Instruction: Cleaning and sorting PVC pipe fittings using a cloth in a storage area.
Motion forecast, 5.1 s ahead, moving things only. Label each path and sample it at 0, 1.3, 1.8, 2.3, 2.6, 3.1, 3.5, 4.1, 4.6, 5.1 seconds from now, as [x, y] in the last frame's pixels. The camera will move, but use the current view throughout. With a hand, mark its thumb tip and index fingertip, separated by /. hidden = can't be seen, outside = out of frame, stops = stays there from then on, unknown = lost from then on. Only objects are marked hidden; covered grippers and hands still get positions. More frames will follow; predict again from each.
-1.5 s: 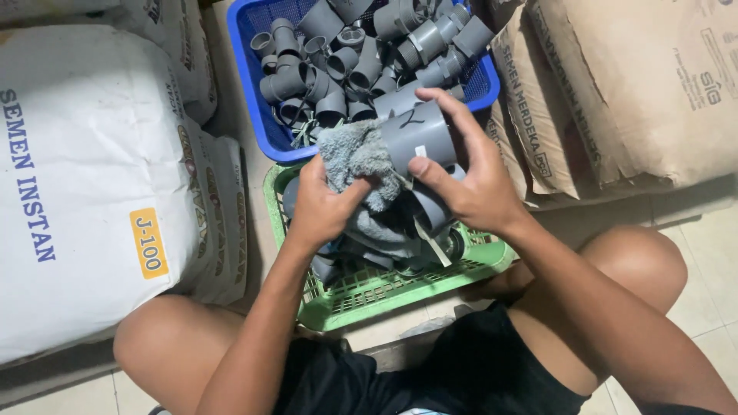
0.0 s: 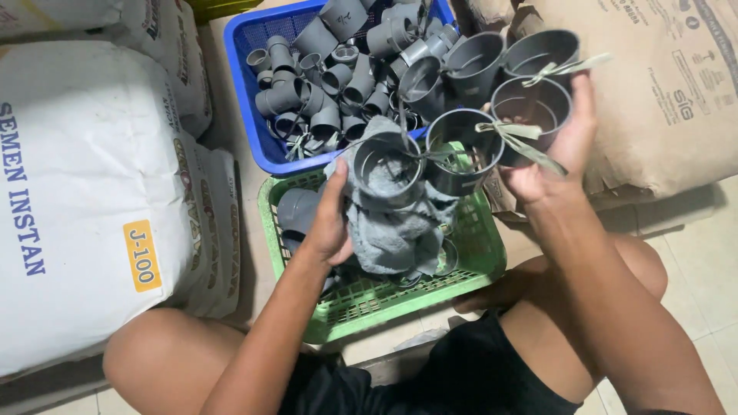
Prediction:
gray-blue terry cloth: [390, 231] [295, 163] [310, 155] [315, 165] [358, 176] [358, 175] [376, 191] [362, 199] [370, 213] [361, 185]
tied bunch of gray PVC couplings: [473, 121] [397, 165] [384, 189] [383, 170] [427, 176] [515, 132] [439, 161] [410, 171] [416, 193] [428, 176]
left hand: [344, 164]/[391, 153] [358, 199]/[301, 123] [343, 203]/[335, 155] [341, 176]/[332, 144] [387, 187]/[358, 134] [334, 172]/[342, 144] [390, 205]/[383, 165] [374, 203]/[353, 153] [374, 212]/[370, 171] [370, 200]/[340, 140]
right hand: [579, 66]/[536, 60] [464, 144]/[477, 141] [432, 193]/[434, 196] [437, 188]/[418, 125] [416, 196]/[439, 123] [545, 140]/[574, 59] [430, 178]/[457, 116] [423, 188]/[434, 141] [414, 206]/[420, 136] [433, 174]/[438, 118]

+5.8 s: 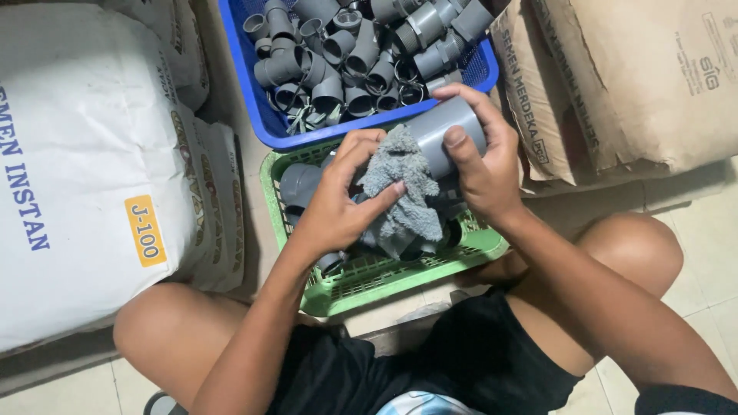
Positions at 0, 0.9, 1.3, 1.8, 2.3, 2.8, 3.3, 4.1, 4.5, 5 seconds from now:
gray-blue terry cloth: [400, 184] [383, 149] [359, 151] [378, 185] [376, 200] [393, 149] [379, 170] [362, 143] [390, 129] [418, 151]
tied bunch of gray PVC couplings: [444, 152] [431, 135] [451, 135] [436, 155] [422, 170] [445, 141] [434, 159] [476, 118] [476, 127] [477, 135]
left hand: [402, 183]/[400, 162] [402, 188]/[388, 139] [349, 140]/[338, 135] [383, 210]/[386, 161] [382, 178]/[379, 165] [414, 189]/[390, 114] [395, 191]/[394, 122] [324, 147]/[325, 98] [407, 134]/[393, 91] [442, 166]/[415, 97]
right hand: [447, 130]/[437, 90] [457, 118]/[446, 66] [491, 112]/[456, 57] [457, 144]/[431, 76] [445, 161]/[421, 90] [482, 113]/[469, 51] [464, 138]/[446, 71] [525, 83]/[498, 28] [532, 78]/[487, 29] [536, 99]/[500, 66]

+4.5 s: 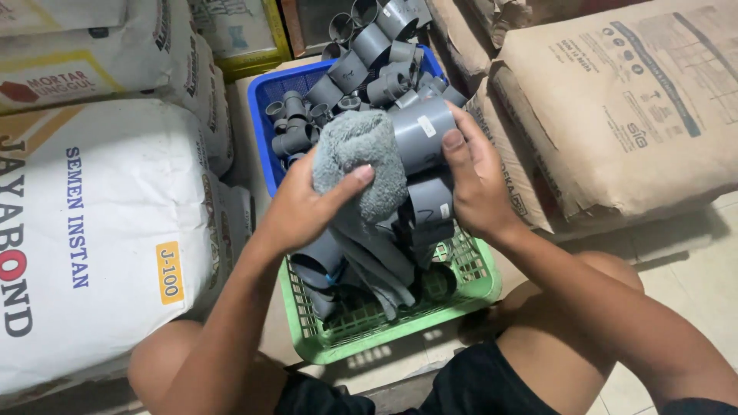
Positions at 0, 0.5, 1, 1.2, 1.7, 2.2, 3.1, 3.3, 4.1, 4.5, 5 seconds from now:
gray-blue terry cloth: [363, 173] [386, 188] [371, 211] [369, 211] [384, 183] [362, 203] [367, 218] [364, 229] [346, 180] [370, 191] [348, 168]
tied bunch of gray PVC couplings: [424, 167] [434, 175] [408, 198] [407, 200] [432, 176] [402, 200] [402, 192] [389, 203] [425, 174] [404, 189] [375, 182]
left hand: [373, 175]/[366, 145] [405, 198]/[381, 149] [378, 191]/[373, 164] [375, 209]/[379, 170] [373, 202]/[376, 142] [372, 195]/[364, 178] [368, 198]/[363, 178] [375, 193]/[353, 172] [323, 148]/[311, 119] [400, 215]/[368, 137] [355, 184]/[340, 128]
right hand: [452, 131]/[426, 100] [468, 144]/[449, 123] [412, 181]/[415, 130] [417, 175]/[410, 134] [463, 143]/[435, 117] [402, 191]/[409, 139] [415, 168]/[407, 129] [394, 189]/[393, 142] [445, 151]/[420, 115] [439, 158]/[395, 139] [363, 224]/[388, 138]

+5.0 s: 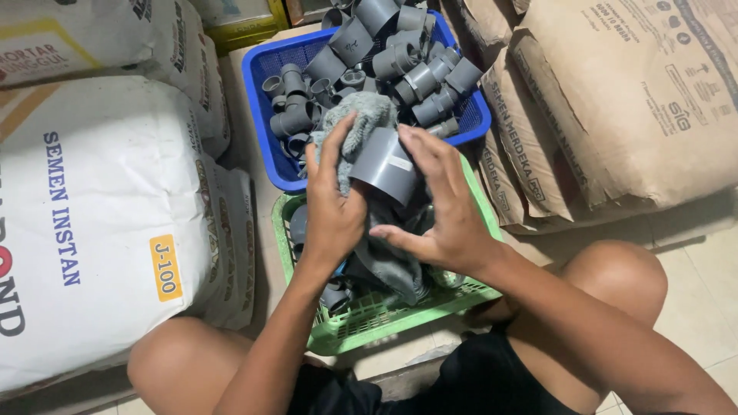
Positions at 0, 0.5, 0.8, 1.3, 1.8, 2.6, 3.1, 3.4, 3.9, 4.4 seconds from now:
gray-blue terry cloth: [360, 161] [401, 180] [379, 175] [411, 200] [411, 201] [382, 214] [409, 194] [403, 203] [406, 192] [384, 198]
tied bunch of gray PVC couplings: [390, 179] [463, 147] [417, 199] [453, 150] [437, 144] [407, 149] [446, 133] [450, 132] [447, 127] [420, 154]
left hand: [367, 179]/[353, 116] [391, 208]/[395, 156] [380, 171]/[376, 139] [405, 221]/[423, 177] [406, 198]/[359, 115] [348, 167]/[358, 160] [417, 214]/[390, 139] [399, 201]/[398, 164] [378, 195]/[395, 153] [394, 206]/[403, 202]
right hand: [376, 225]/[408, 131] [492, 119]/[480, 68] [430, 180]/[409, 135] [490, 121]/[458, 84] [436, 156]/[454, 95] [401, 171]/[410, 105] [444, 129]/[478, 70] [448, 131]/[486, 69] [441, 124]/[478, 72] [416, 162]/[452, 97]

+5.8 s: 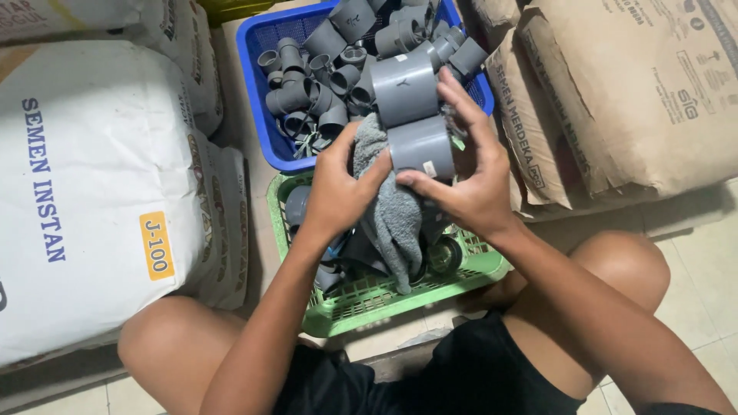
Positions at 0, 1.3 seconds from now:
tied bunch of gray PVC couplings: [415, 133] [455, 128]
left hand: [390, 160]/[381, 121] [392, 160]/[391, 97]
right hand: [398, 181]/[444, 83] [451, 173]/[476, 82]

